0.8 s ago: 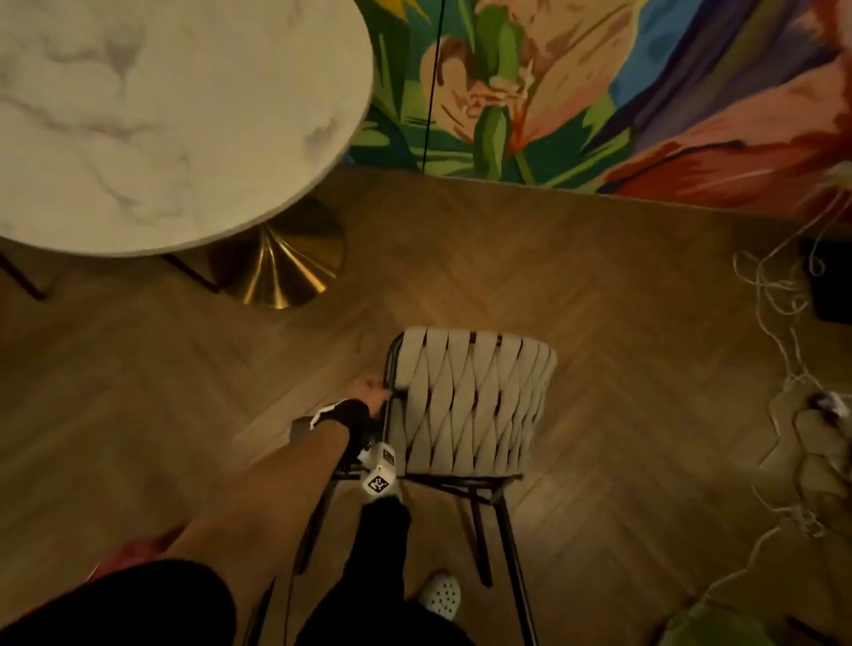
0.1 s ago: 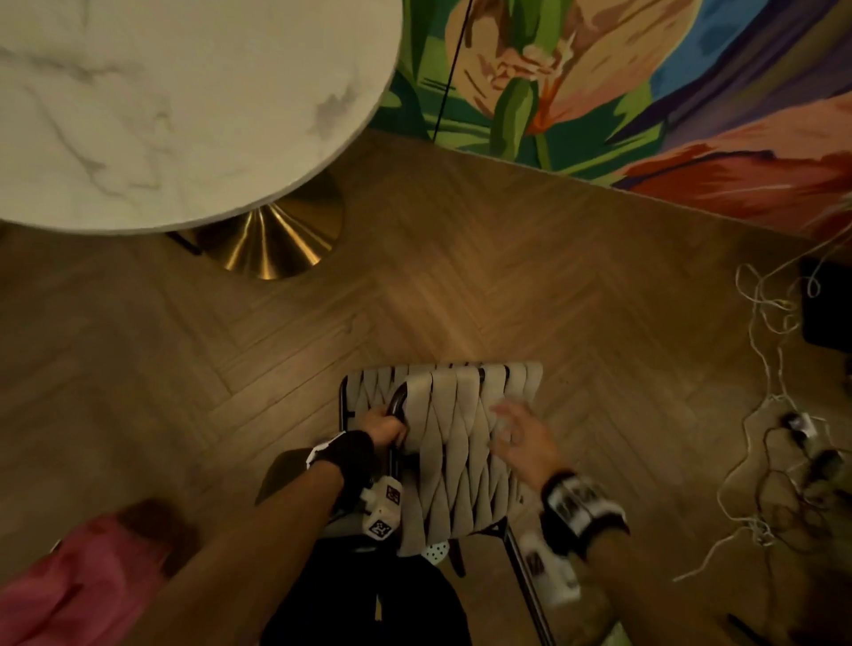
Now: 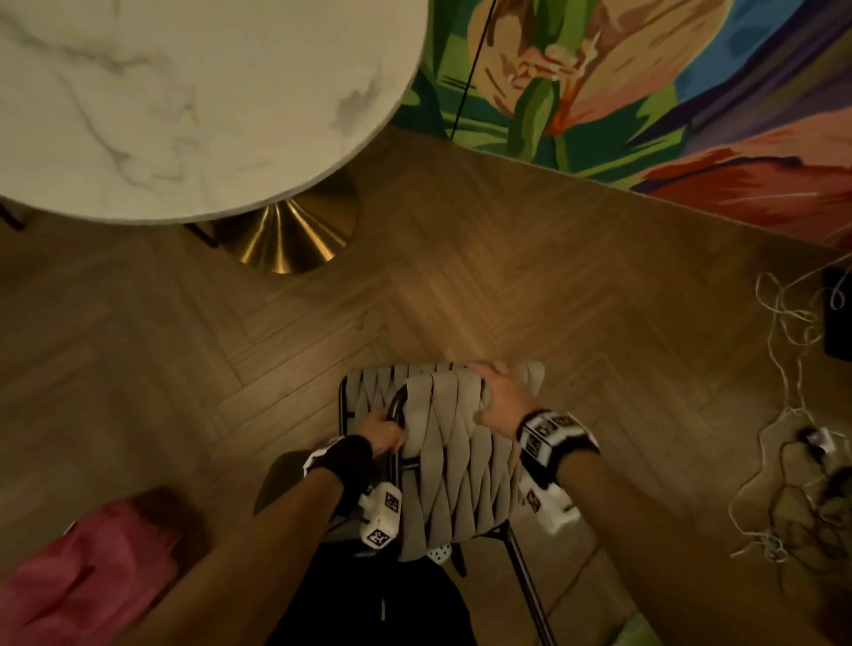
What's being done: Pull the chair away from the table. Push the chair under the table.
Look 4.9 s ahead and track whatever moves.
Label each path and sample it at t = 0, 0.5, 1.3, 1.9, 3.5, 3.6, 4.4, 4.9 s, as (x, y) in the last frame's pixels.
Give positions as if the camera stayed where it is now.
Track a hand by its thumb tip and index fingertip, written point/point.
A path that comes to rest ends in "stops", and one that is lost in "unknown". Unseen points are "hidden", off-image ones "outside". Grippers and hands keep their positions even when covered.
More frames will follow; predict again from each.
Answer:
grey chair with woven backrest: (433, 459) (429, 471) (493, 393) (483, 492) (522, 316) (534, 305) (590, 198) (532, 218)
left hand: (394, 448)/(404, 434) (373, 482)/(395, 471) (370, 544)/(372, 537) outside (387, 409)/(377, 410) (397, 401)/(392, 406) (406, 387)/(420, 391) (332, 315)/(350, 314)
right hand: (472, 417)/(468, 366) (489, 425)/(493, 429) (475, 582)/(474, 535) outside (581, 446)/(577, 446) (596, 424)/(589, 426) (638, 307)/(632, 289) (525, 348)/(525, 361)

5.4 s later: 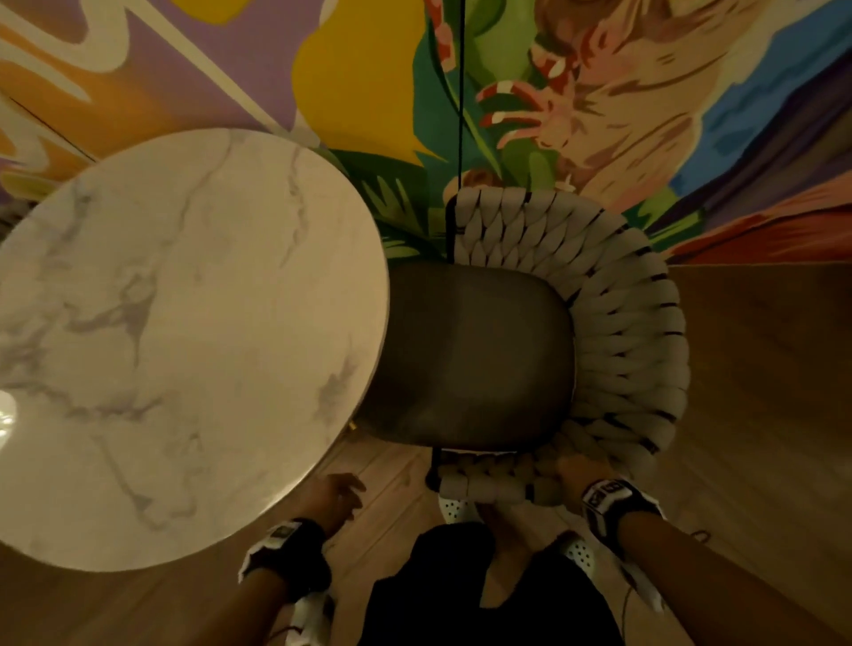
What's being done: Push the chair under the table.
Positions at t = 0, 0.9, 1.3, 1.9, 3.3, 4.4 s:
grey chair with woven backrest: (526, 353) (521, 338) (517, 339) (515, 343) (496, 334) (497, 333)
left hand: (350, 501)/(366, 496) (452, 477)/(461, 453) (449, 476)/(459, 446) (467, 494)/(461, 453) (428, 475)/(430, 444) (430, 489)/(423, 455)
right hand: (568, 498)/(556, 475) (623, 446)/(626, 446) (610, 431)/(620, 434) (605, 427)/(610, 423) (569, 423)/(577, 418) (581, 437)/(588, 431)

